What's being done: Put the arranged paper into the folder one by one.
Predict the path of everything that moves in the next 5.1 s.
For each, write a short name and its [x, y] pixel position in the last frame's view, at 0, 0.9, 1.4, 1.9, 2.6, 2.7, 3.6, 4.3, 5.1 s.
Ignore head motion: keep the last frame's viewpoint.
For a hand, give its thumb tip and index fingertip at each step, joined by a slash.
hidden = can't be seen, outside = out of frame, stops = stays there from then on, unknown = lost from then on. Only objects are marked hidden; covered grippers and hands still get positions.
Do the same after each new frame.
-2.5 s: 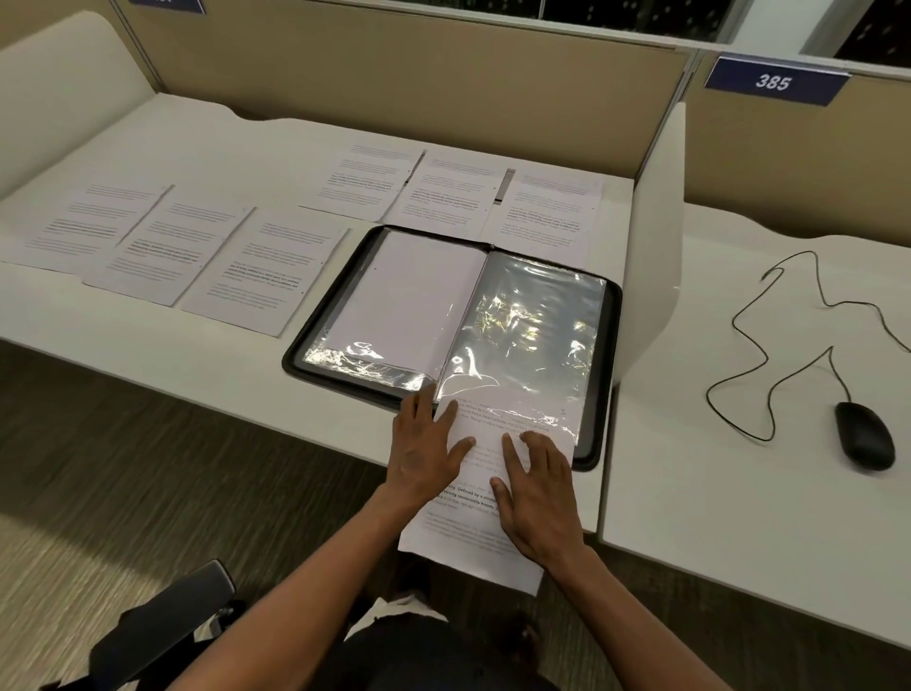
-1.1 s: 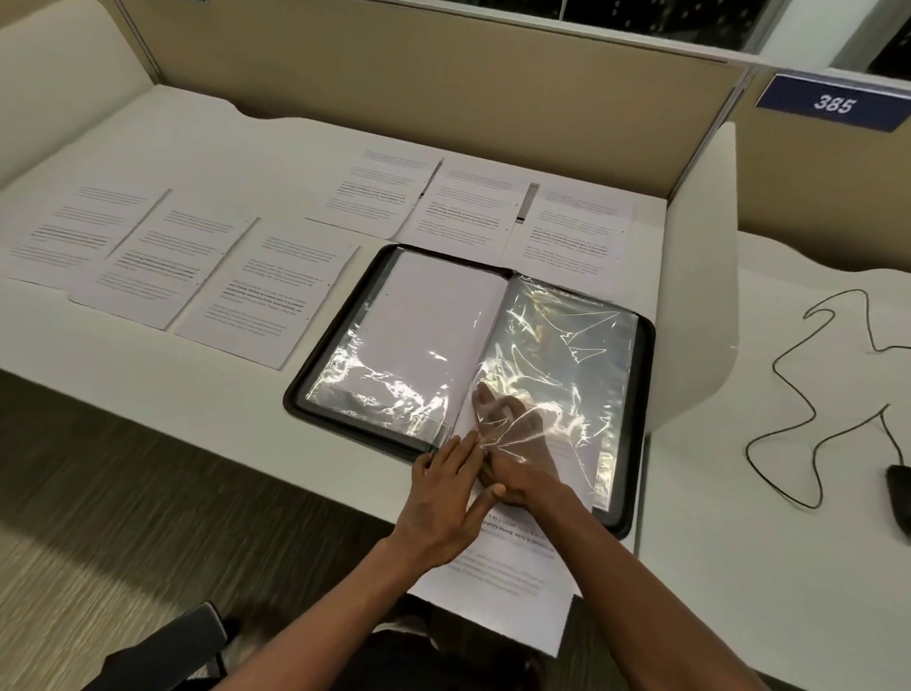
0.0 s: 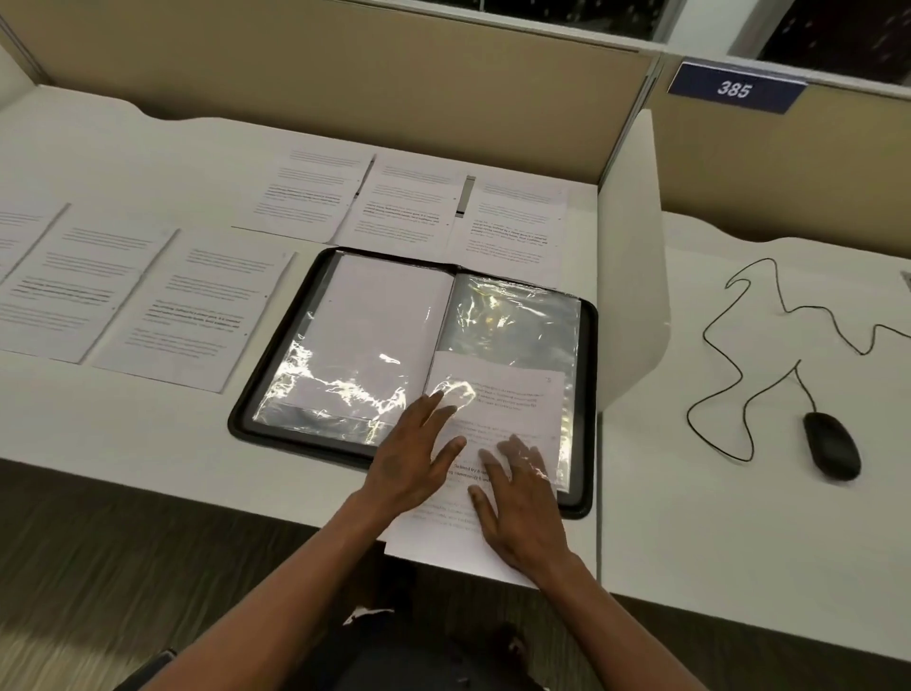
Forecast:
printed paper sheet: [477, 463] [492, 419] [495, 399] [492, 361] [490, 360] [490, 360] [362, 335] stops
printed paper sheet: [306, 192] [306, 192] [306, 192] [306, 192] [306, 192] [306, 192] [306, 192] [306, 192] [295, 163]
clear plastic folder sleeve: [510, 370] [510, 370] [510, 370] [510, 370] [510, 370] [503, 378] [362, 349] [354, 347] [354, 347]
left hand: [463, 440]/[455, 409] [457, 454]/[459, 431] [454, 455]/[458, 430] [454, 449]/[461, 441] [445, 439]/[453, 429] [443, 437]/[451, 427] [298, 350]/[297, 330] [277, 241]/[270, 226] [261, 190]/[253, 187]
right hand: [475, 484]/[486, 446] [473, 474]/[488, 453] [472, 493]/[491, 460] [467, 459]/[491, 421] [541, 441]/[565, 441] [536, 428]/[568, 423] [358, 361]/[374, 344] [316, 214]/[339, 207] [308, 193]/[316, 174]

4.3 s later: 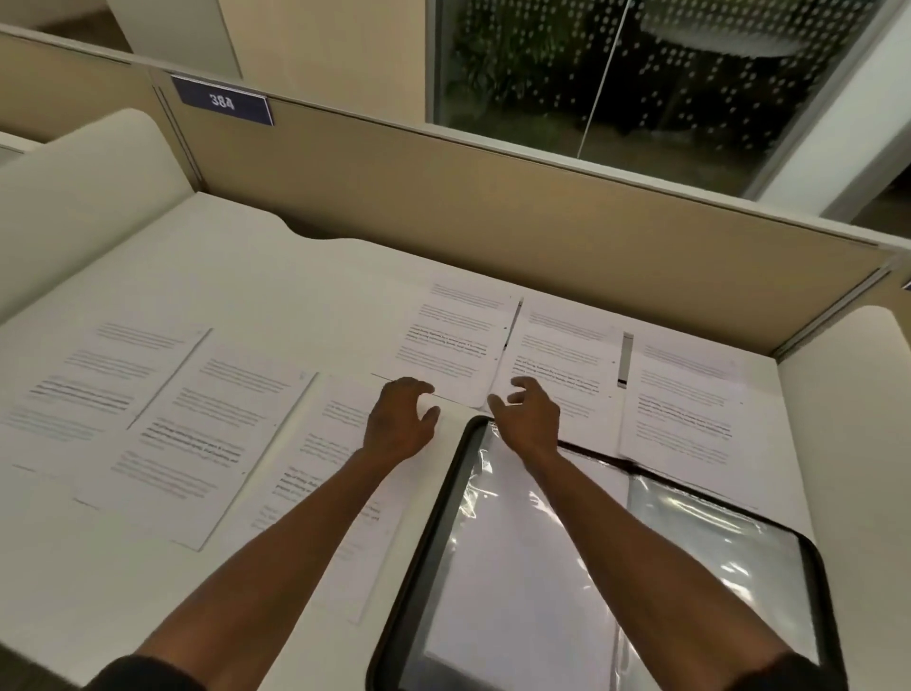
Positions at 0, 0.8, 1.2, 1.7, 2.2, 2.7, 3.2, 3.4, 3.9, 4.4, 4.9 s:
printed paper sheet: [453, 339] [458, 321] [484, 390] [615, 637] outside outside outside outside outside outside outside
left hand: [434, 414]/[427, 393] [428, 358]/[415, 349] [423, 404]/[408, 379] [558, 659]/[559, 601] outside outside outside outside outside outside outside
right hand: [489, 397]/[509, 384] [477, 365]/[487, 343] [555, 482]/[561, 450] outside/[682, 665] outside outside outside outside outside outside outside

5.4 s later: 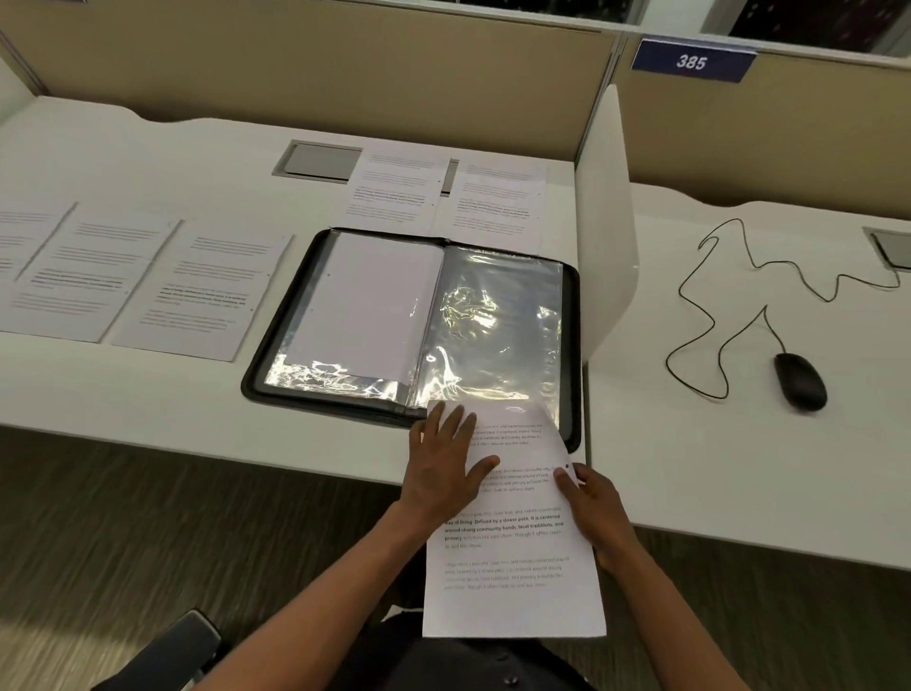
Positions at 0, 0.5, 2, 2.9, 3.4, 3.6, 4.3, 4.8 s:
printed paper sheet: [510, 513] [481, 501] [482, 416] [485, 368] [488, 334] [492, 330] [498, 321] [498, 321]
left hand: [494, 455]/[468, 414] [490, 451]/[465, 398] [467, 458]/[462, 426] [462, 451]/[459, 412] [468, 449]/[457, 413] [474, 450]/[459, 409] [491, 450]/[471, 406] [524, 436]/[498, 388]
right hand: [556, 470]/[553, 470] [543, 458]/[528, 488] [483, 440]/[494, 401] [474, 434]/[485, 401] [478, 434]/[489, 403] [480, 441]/[493, 404] [536, 401]/[550, 384] [543, 387]/[558, 371]

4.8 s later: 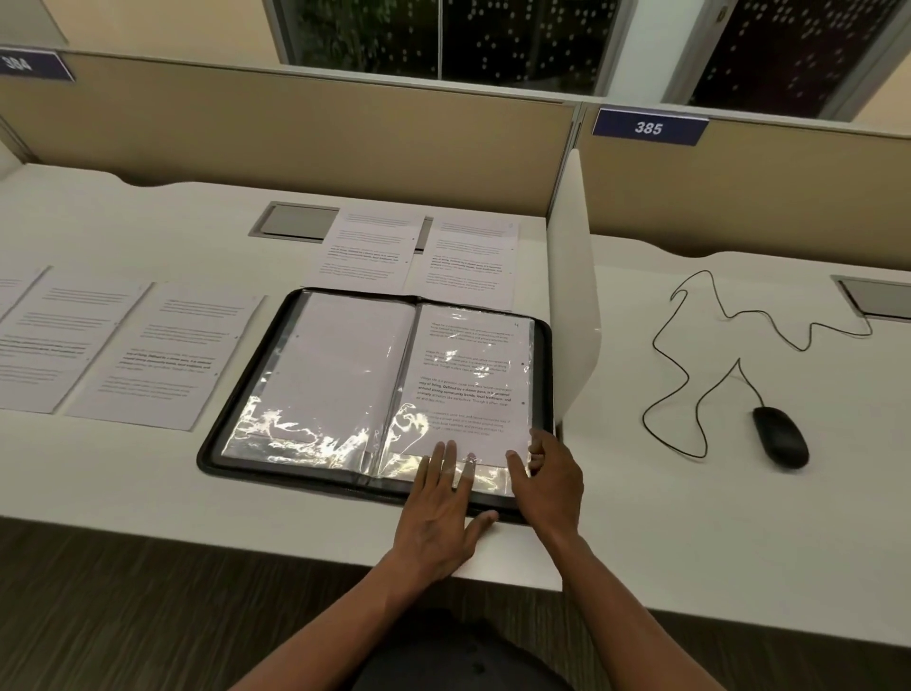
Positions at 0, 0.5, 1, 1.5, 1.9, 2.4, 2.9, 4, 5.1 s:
printed paper sheet: [467, 382] [464, 386] [383, 296] [324, 362] stops
printed paper sheet: [366, 249] [366, 249] [366, 249] [366, 249] [366, 249] [366, 249] [357, 245] [346, 362] [475, 558]
clear plastic folder sleeve: [463, 396] [462, 397] [385, 310] [321, 375] stops
left hand: [493, 508]/[466, 454] [467, 489]/[454, 466] [351, 312]/[363, 322] [272, 359]/[271, 353] [264, 324]/[261, 319] [326, 268]/[306, 259] [314, 250]/[305, 249] [292, 361]/[293, 342] [429, 476]/[421, 479]
right hand: [511, 454]/[527, 435] [495, 441]/[522, 406] [330, 380]/[355, 328] [326, 395]/[344, 371] [322, 370]/[342, 358] [362, 274]/[381, 269] [353, 276]/[372, 268] [371, 387]/[377, 370] [515, 569]/[501, 544]

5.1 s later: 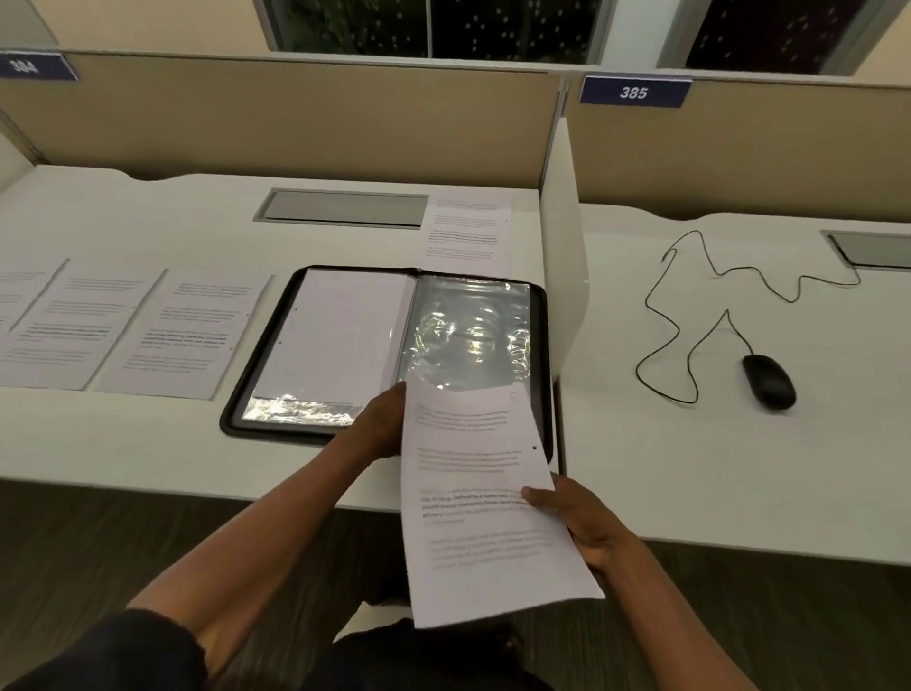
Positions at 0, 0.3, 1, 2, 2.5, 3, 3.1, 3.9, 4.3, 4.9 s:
printed paper sheet: [481, 499] [474, 520] [457, 562] [476, 546] [475, 530] [476, 530] [473, 528] [458, 521] [458, 517] [448, 482]
left hand: [435, 425]/[427, 427] [422, 436]/[416, 442] [432, 412]/[432, 402] [435, 475]/[429, 455] [454, 476]/[436, 432] [457, 473]/[435, 424] [457, 472]/[434, 425] [458, 472]/[434, 417] [469, 480]/[441, 424] [443, 478]/[439, 444]
right hand: [517, 499]/[504, 483] [505, 511]/[496, 496] [493, 538]/[483, 513] [523, 483]/[504, 499] [522, 487]/[508, 500] [519, 487]/[518, 496] [518, 490]/[528, 494] [530, 476]/[518, 491] [526, 472]/[515, 483] [460, 491]/[464, 455]

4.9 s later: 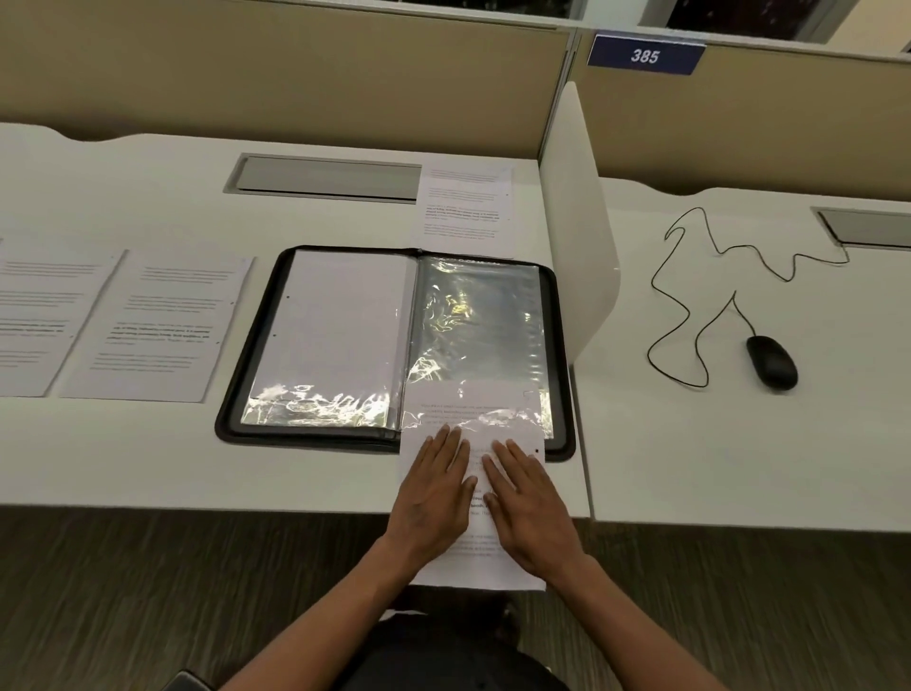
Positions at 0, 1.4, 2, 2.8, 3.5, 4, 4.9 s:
printed paper sheet: [473, 482] [475, 380] [471, 355] [468, 329] [469, 330] [450, 276] [336, 333]
clear plastic folder sleeve: [478, 343] [478, 343] [478, 343] [478, 343] [474, 347] [448, 290] [329, 342]
left hand: [470, 480]/[461, 442] [445, 448]/[445, 417] [448, 436]/[454, 414] [431, 428]/[446, 403] [424, 409]/[435, 389] [395, 311]/[396, 304] [269, 350]/[261, 336]
right hand: [488, 492]/[488, 453] [469, 445]/[473, 410] [460, 423]/[462, 391] [451, 401]/[462, 368] [518, 385]/[544, 377] [418, 319]/[441, 283] [349, 383]/[368, 356]

